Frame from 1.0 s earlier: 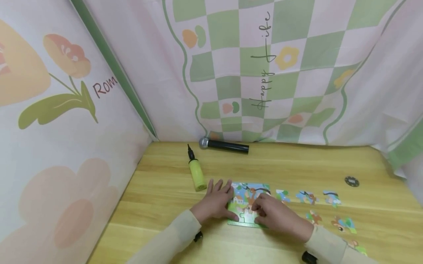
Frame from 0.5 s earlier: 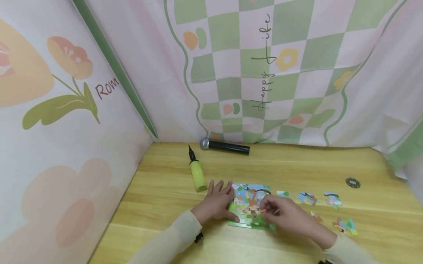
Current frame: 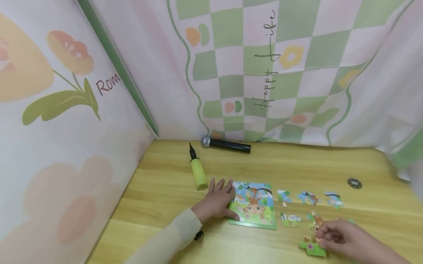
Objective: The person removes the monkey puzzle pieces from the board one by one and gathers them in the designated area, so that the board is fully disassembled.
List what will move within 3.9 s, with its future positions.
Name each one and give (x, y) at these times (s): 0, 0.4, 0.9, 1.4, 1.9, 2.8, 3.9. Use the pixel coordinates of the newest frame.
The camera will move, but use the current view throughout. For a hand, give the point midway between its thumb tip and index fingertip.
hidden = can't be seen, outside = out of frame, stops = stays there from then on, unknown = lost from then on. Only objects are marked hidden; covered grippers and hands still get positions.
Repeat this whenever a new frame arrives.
green puzzle piece with pink flower: (313, 248) (322, 253) (325, 253) (325, 253) hidden hidden hidden
right hand: (328, 241) (336, 247) (333, 237) (311, 222) (266, 204) (249, 210) (258, 211)

